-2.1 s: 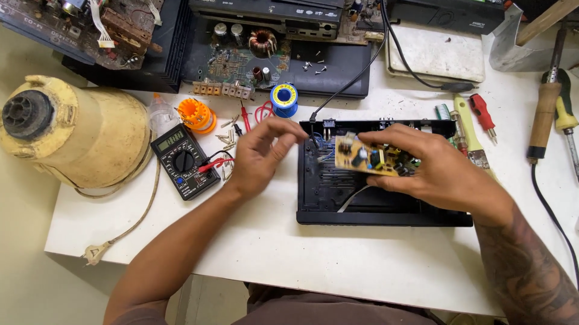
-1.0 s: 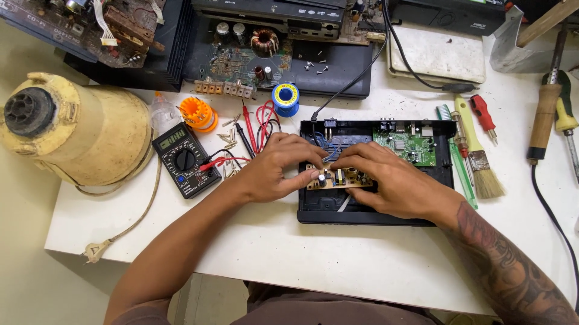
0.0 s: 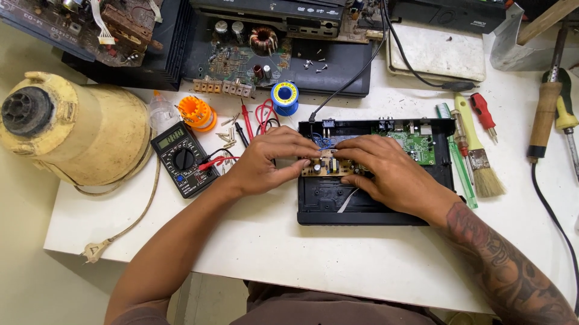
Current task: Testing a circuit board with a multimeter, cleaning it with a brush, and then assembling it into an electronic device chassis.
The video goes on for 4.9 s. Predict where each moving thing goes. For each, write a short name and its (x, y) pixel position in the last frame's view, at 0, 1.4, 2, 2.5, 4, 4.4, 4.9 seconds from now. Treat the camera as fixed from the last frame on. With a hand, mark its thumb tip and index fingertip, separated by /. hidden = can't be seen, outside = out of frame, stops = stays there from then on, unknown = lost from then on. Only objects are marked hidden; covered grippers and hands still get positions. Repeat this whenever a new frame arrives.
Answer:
tan circuit board: (334, 164) (341, 171) (355, 172) (390, 147) (339, 165) stops
left hand: (309, 161)/(321, 155) (308, 162)/(321, 155) (307, 162)/(319, 154) (308, 162)/(320, 155) (301, 155)/(317, 144) (299, 152)/(307, 145) (314, 146)/(320, 138)
right hand: (343, 179)/(335, 155) (351, 192)/(347, 169) (367, 191)/(365, 175) (397, 157)/(404, 152) (348, 172)/(347, 161) (345, 181)/(345, 161) (348, 179)/(346, 160)

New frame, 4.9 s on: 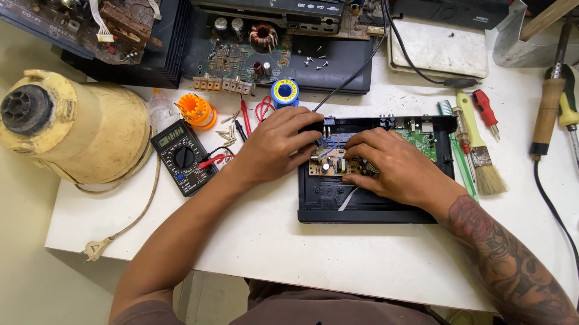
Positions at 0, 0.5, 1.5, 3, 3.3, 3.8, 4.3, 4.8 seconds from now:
left hand: (315, 144)/(321, 135) (310, 136)/(315, 133) (308, 135)/(316, 134) (322, 157)/(325, 146) (324, 153)/(324, 147) (310, 140)/(314, 139) stops
right hand: (350, 177)/(347, 158) (347, 176)/(346, 156) (344, 169)/(341, 151) (342, 171)/(341, 153) (342, 171)/(340, 152) (342, 170)/(341, 152) (342, 170)/(341, 153) (352, 172)/(347, 139)

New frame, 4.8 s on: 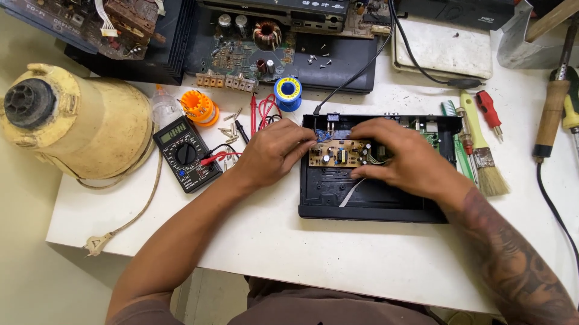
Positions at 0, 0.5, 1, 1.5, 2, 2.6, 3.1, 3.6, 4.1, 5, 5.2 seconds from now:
left hand: (310, 142)/(315, 138) (311, 141)/(317, 138) (312, 144)/(313, 139) (313, 145)/(312, 139) (315, 146)/(313, 140) (314, 133)/(321, 125) (314, 129)/(319, 127) (314, 127)/(320, 127) (316, 125)/(322, 123) (314, 182)/(306, 153) (314, 178)/(307, 153)
right hand: (354, 171)/(349, 138) (381, 124)/(374, 118) (406, 147)/(400, 130) (382, 171)/(384, 143) (322, 153)/(314, 130) (326, 142)/(320, 137) (329, 149)/(327, 140) (326, 154)/(326, 146) (327, 140)/(327, 133) (324, 149)/(319, 146) (325, 148)/(320, 147)

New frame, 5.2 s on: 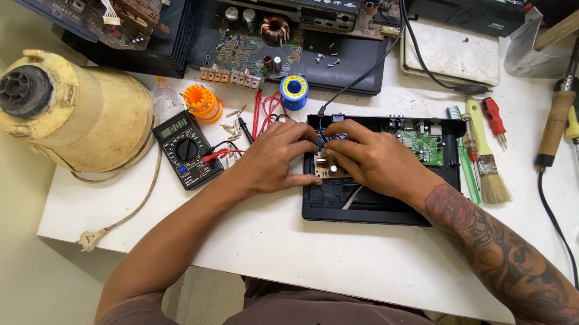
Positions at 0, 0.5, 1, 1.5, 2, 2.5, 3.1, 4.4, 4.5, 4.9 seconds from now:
tan circuit board: (346, 162) (346, 163) (345, 163) (346, 166) (346, 166) (344, 154) (346, 150) (338, 151) (342, 149) (348, 150)
left hand: (319, 180)/(313, 154) (319, 180)/(315, 155) (320, 181)/(316, 155) (317, 181)/(316, 151) (316, 180)/(315, 154) (312, 167)/(313, 142) (313, 168)/(316, 127) (311, 173)/(317, 131) (315, 171)/(319, 129) (321, 123)/(341, 105)
right hand: (333, 150)/(327, 149) (330, 150)/(327, 148) (329, 151)/(331, 149) (360, 196)/(358, 151) (353, 186)/(351, 155) (347, 172)/(342, 148) (350, 166)/(346, 146) (343, 165)/(340, 144) (345, 163)/(343, 141) (349, 166)/(350, 144)

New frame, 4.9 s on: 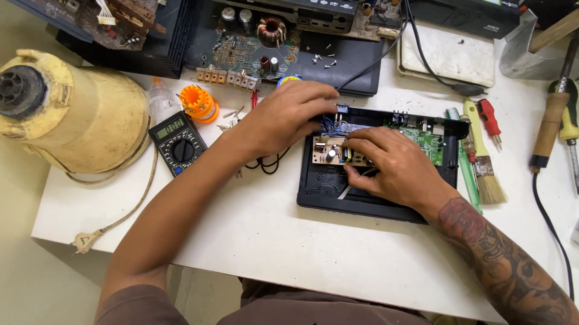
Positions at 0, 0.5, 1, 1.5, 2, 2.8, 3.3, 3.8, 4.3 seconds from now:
left hand: (317, 124)/(337, 107) (321, 117)/(331, 114) (319, 111)/(330, 111) (320, 115)/(331, 115) (311, 115)/(316, 113) (301, 152)/(317, 122) (312, 157)/(317, 128) (313, 160)/(313, 132) (314, 160)/(314, 131)
right hand: (345, 167)/(346, 145) (349, 169)/(348, 146) (347, 164)/(348, 142) (347, 160)/(344, 139) (346, 163)/(345, 142) (344, 161)/(343, 141) (347, 161)/(344, 140) (373, 164)/(373, 130) (385, 168)/(377, 136)

